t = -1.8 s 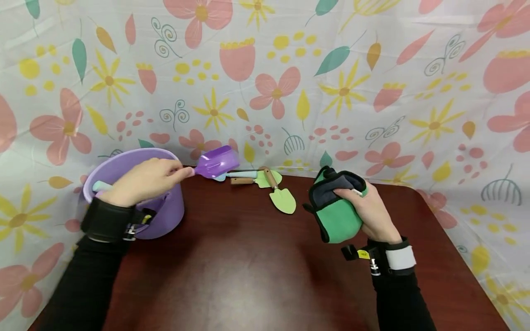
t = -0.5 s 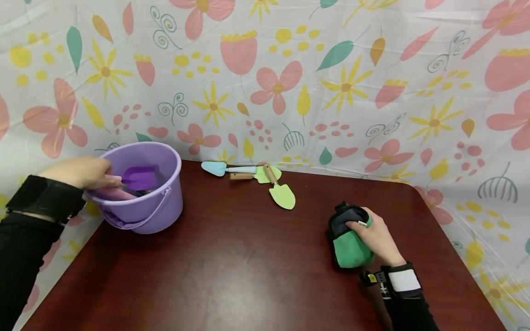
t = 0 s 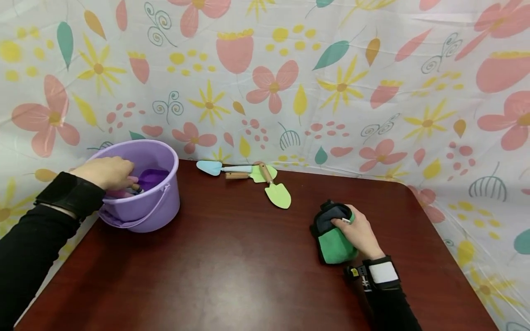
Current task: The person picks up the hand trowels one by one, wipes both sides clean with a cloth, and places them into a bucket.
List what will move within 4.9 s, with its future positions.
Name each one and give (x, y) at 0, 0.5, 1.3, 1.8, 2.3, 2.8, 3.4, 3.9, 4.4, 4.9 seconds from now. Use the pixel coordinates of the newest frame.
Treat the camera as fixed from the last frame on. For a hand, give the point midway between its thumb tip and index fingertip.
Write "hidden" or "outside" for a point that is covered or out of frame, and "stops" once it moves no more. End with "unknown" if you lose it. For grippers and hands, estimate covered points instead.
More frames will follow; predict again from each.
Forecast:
green and black cloth: (334, 234) (330, 235) (328, 236) (329, 237) (329, 237) (329, 237) (325, 238) (324, 238) (321, 242) (318, 241)
light green trowel with wooden handle: (252, 175) (252, 175) (252, 175) (252, 175) (252, 175) (252, 175) (252, 175) (253, 175) (248, 178) (234, 184)
left hand: (140, 181) (152, 189) (159, 177) (169, 170) (194, 175) (234, 174) (253, 175) (255, 178) (251, 184) (236, 189)
right hand: (344, 213) (340, 216) (340, 214) (343, 213) (341, 216) (338, 217) (331, 220) (327, 223) (325, 226) (320, 222)

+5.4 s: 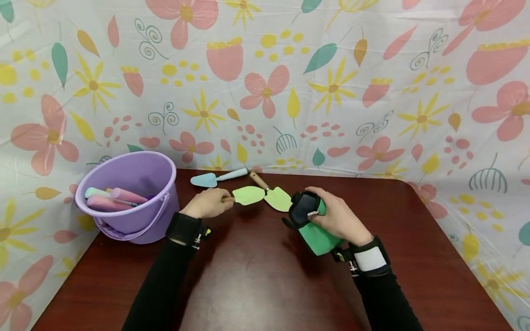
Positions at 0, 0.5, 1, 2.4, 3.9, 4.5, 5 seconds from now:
green and black cloth: (313, 223) (294, 199) (285, 194) (306, 189) (279, 191) (289, 189) (308, 186)
light green trowel with wooden handle: (234, 197) (255, 187) (258, 183) (264, 186) (257, 190) (266, 188) (265, 183)
left hand: (242, 202) (259, 194) (268, 189) (272, 194) (269, 197) (275, 194) (272, 192)
right hand: (314, 203) (302, 178) (293, 174) (317, 170) (288, 176) (303, 171) (320, 167)

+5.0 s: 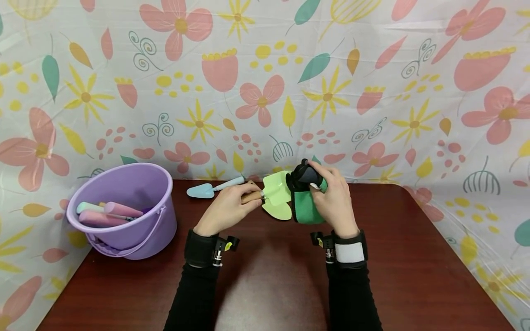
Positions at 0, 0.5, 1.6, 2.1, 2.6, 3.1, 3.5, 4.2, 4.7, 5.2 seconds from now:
green and black cloth: (306, 193) (299, 195) (287, 200) (301, 195) (297, 194) (285, 197) (288, 196) (314, 187) (320, 188) (303, 192)
light green trowel with wooden handle: (265, 192) (266, 193) (263, 194) (265, 193) (266, 195) (263, 196) (265, 197) (263, 191) (266, 188) (278, 192)
left hand: (271, 200) (271, 200) (272, 200) (272, 200) (272, 201) (269, 203) (272, 202) (268, 198) (271, 194) (282, 197)
right hand: (318, 174) (309, 177) (294, 183) (311, 177) (308, 176) (295, 179) (299, 179) (328, 168) (334, 169) (316, 166)

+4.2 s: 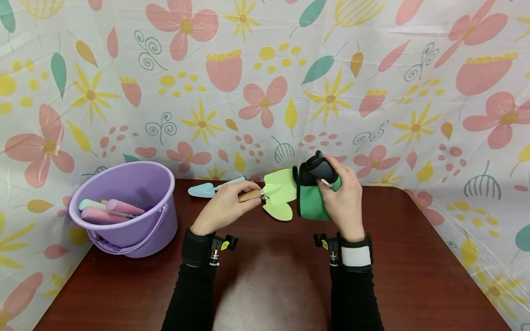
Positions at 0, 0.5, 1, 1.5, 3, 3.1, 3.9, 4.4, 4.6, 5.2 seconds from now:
green and black cloth: (316, 188) (322, 190) (305, 193) (307, 191) (332, 187) (330, 187) (301, 190) (306, 189) (310, 188) (322, 187)
light green trowel with wooden handle: (265, 191) (268, 188) (280, 192) (284, 195) (277, 193) (276, 193) (287, 199) (286, 200) (285, 201) (280, 198)
left hand: (270, 198) (274, 194) (285, 197) (288, 201) (281, 198) (281, 198) (289, 205) (289, 206) (288, 206) (283, 204)
right hand: (331, 169) (336, 170) (318, 167) (325, 165) (349, 163) (346, 165) (320, 167) (326, 166) (329, 166) (337, 165)

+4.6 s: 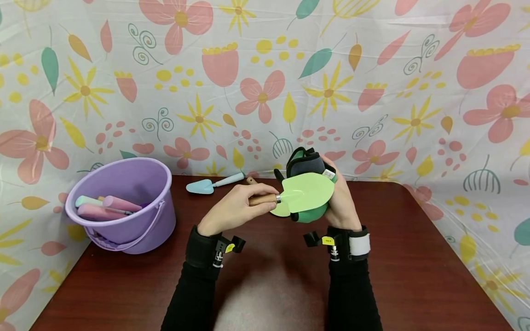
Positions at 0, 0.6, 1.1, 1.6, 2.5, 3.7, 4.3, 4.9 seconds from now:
green and black cloth: (308, 184) (319, 182) (328, 181) (327, 182) (314, 181) (329, 201) (336, 223) (337, 234)
light green trowel with wooden handle: (282, 197) (277, 194) (274, 192) (272, 192) (282, 197) (246, 195) (188, 184) (126, 185)
left hand: (285, 202) (280, 200) (276, 198) (276, 197) (284, 202) (251, 202) (193, 190) (132, 190)
right hand: (327, 161) (336, 161) (345, 160) (345, 161) (331, 161) (340, 178) (342, 199) (341, 211)

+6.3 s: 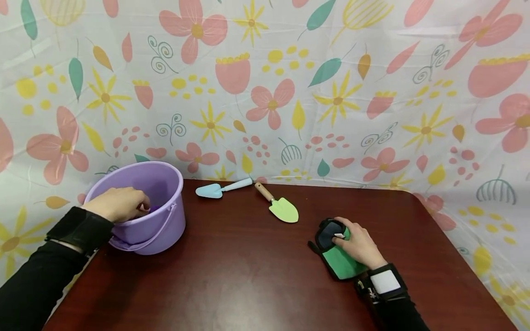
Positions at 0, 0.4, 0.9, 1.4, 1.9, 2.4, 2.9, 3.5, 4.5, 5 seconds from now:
green and black cloth: (337, 249) (337, 250) (338, 250) (338, 250) (338, 250) (333, 250) (331, 250) (332, 247) (325, 200) (305, 196)
light green trowel with wooden handle: (276, 203) (276, 203) (276, 203) (276, 203) (276, 203) (276, 203) (276, 201) (278, 201) (259, 184) (254, 179)
left hand: (154, 214) (153, 215) (162, 200) (193, 202) (229, 205) (265, 197) (277, 190) (274, 202) (258, 197) (251, 197)
right hand: (342, 229) (342, 230) (345, 224) (347, 225) (344, 227) (335, 227) (332, 232) (334, 226) (334, 176) (317, 174)

